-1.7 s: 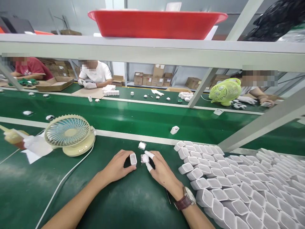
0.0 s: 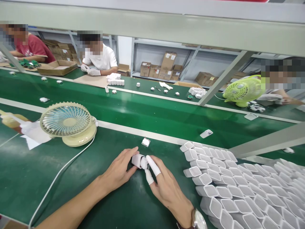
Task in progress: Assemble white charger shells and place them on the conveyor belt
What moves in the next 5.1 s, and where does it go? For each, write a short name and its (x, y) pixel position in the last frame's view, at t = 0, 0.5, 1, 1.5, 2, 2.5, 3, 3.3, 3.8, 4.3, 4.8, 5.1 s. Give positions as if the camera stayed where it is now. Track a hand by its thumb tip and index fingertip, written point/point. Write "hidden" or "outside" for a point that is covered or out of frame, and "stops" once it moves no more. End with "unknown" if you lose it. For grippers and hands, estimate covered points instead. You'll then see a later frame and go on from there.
white charger shell: (137, 160) (140, 163) (144, 162) (144, 160) (144, 161) (143, 162) (143, 161) (141, 166) (137, 164) (137, 161) (145, 134) (151, 124)
left hand: (135, 164)/(138, 147) (137, 169)/(143, 152) (138, 171)/(140, 169) (136, 168)/(140, 168) (137, 168)/(141, 167) (138, 167)/(140, 167) (137, 166)/(141, 166) (141, 174)/(142, 158) (141, 169)/(140, 153) (137, 159)/(137, 150) (141, 134)/(141, 126) (149, 123)/(150, 117)
right hand: (151, 171)/(148, 154) (146, 172)/(145, 157) (147, 170)/(141, 163) (147, 170)/(142, 165) (147, 171)/(142, 167) (146, 169)/(142, 161) (147, 170)/(139, 160) (147, 165)/(142, 156) (144, 169)/(140, 159) (144, 170)/(143, 156) (149, 165)/(147, 159) (149, 165)/(148, 160)

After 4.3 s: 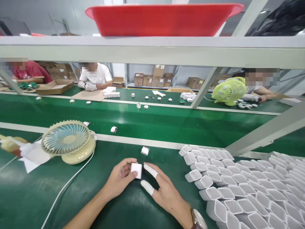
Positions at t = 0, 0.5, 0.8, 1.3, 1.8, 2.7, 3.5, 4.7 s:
white charger shell: (136, 170) (143, 143) (148, 133) (162, 137) stops
white charger shell: hidden hidden (195, 176) (194, 174) (163, 159) (134, 168) (136, 170) (134, 168)
white charger circuit module: (86, 123) (86, 123) (86, 123) (86, 123) (86, 123) (86, 123) (129, 131) (145, 170)
left hand: (137, 169)/(137, 160) (140, 143)/(139, 135) (146, 132)/(147, 125) (188, 176)/(190, 174) (163, 162)/(160, 162) (133, 174)/(138, 160) (135, 178)/(138, 161) (132, 171)/(137, 161)
right hand: (145, 180)/(143, 165) (150, 174)/(148, 168) (150, 174)/(148, 169) (153, 179)/(146, 170) (153, 174)/(147, 168) (143, 149)/(139, 144) (123, 132)/(122, 128) (149, 177)/(143, 161)

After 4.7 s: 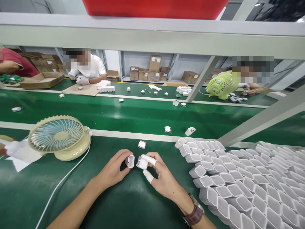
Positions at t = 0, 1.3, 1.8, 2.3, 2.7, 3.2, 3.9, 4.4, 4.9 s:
white charger shell: (131, 162) (130, 163) (130, 163) (130, 164) (130, 164) (136, 165) (136, 162) (134, 169) (136, 165)
white charger circuit module: (142, 163) (131, 158) (130, 160) (128, 161) (128, 161) (132, 163) (135, 159) hidden hidden
left hand: (129, 164)/(134, 155) (131, 167)/(135, 156) (131, 168)/(136, 156) (132, 168)/(136, 156) (134, 169)/(137, 157) (135, 173)/(141, 161) (134, 169)/(137, 169) (137, 169)/(137, 160) (136, 172)/(137, 156)
right hand: (146, 169)/(140, 155) (146, 171)/(139, 155) (146, 171)/(138, 157) (145, 171)/(137, 158) (145, 172)/(137, 159) (142, 171)/(138, 159) (145, 171)/(137, 164) (141, 172)/(137, 162) (140, 171)/(141, 161)

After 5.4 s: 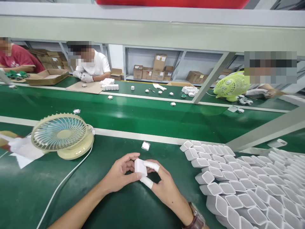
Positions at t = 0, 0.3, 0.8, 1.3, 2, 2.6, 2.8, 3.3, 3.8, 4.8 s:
white charger shell: (141, 167) (138, 160) (141, 161) (152, 167) (153, 128) (183, 132) stops
white charger circuit module: (146, 146) (146, 146) (146, 146) (146, 146) (146, 146) (146, 146) (146, 146) (146, 146) (146, 146) (158, 145)
white charger shell: hidden hidden (186, 145) (186, 145) (186, 145) (183, 143) (172, 136) (136, 159) (138, 164) (140, 165)
left hand: (141, 176)/(140, 157) (133, 163)/(135, 159) (134, 163)/(136, 163) (135, 162)/(136, 162) (140, 123)/(140, 119) (186, 145)/(186, 146) (173, 139)/(170, 139) (137, 161)/(138, 157) (138, 171)/(142, 157) (140, 171)/(142, 155)
right hand: (143, 175)/(142, 163) (153, 165)/(149, 154) (154, 162)/(149, 154) (154, 163)/(152, 158) (153, 164)/(152, 162) (152, 165)/(151, 159) (153, 165)/(152, 162) (156, 159)/(154, 158) (147, 150)/(150, 147) (162, 159)/(157, 148)

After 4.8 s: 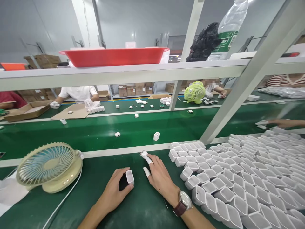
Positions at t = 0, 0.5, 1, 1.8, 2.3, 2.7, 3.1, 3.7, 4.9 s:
white charger circuit module: (117, 134) (117, 134) (125, 141) (146, 159) (140, 166) (132, 172) (131, 173) (130, 173) (131, 176)
left hand: (130, 184)/(130, 168) (125, 147)/(123, 140) unknown
right hand: (148, 167)/(142, 157) (143, 177)/(137, 173) (143, 178)/(139, 176) (147, 165)/(145, 154) (142, 171)/(140, 158) (140, 178)/(136, 163) (139, 181)/(136, 165) (139, 181)/(134, 165) (137, 184)/(133, 166)

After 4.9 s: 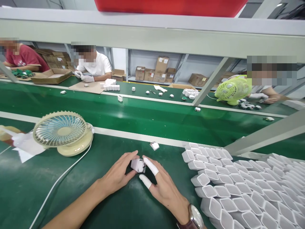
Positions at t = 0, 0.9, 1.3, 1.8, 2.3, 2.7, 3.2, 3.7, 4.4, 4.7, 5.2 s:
white charger shell: (137, 165) (141, 168) (141, 168) (141, 168) (141, 170) (140, 169) (140, 169) (139, 168) (137, 170) (130, 158) (133, 165)
white charger circuit module: (141, 166) (142, 168) (142, 168) (141, 169) (142, 170) (142, 170) (142, 169) hidden hidden hidden (135, 161)
left hand: (135, 169)/(138, 151) (137, 171)/(140, 168) (137, 171)/(140, 169) (137, 172)/(138, 165) (137, 173)/(138, 165) (136, 173)/(138, 165) (136, 172)/(137, 163) (141, 179)/(141, 161) (139, 176)/(138, 158) (133, 159)/(132, 149) (136, 167)/(135, 152)
right hand: (145, 175)/(144, 156) (147, 173)/(140, 168) (147, 173)/(141, 166) (145, 174)/(139, 164) (144, 174)/(141, 166) (145, 174)/(143, 168) (145, 174)/(140, 166) (143, 175)/(141, 160) (140, 176)/(137, 161) (147, 168)/(147, 161) (151, 168)/(155, 173)

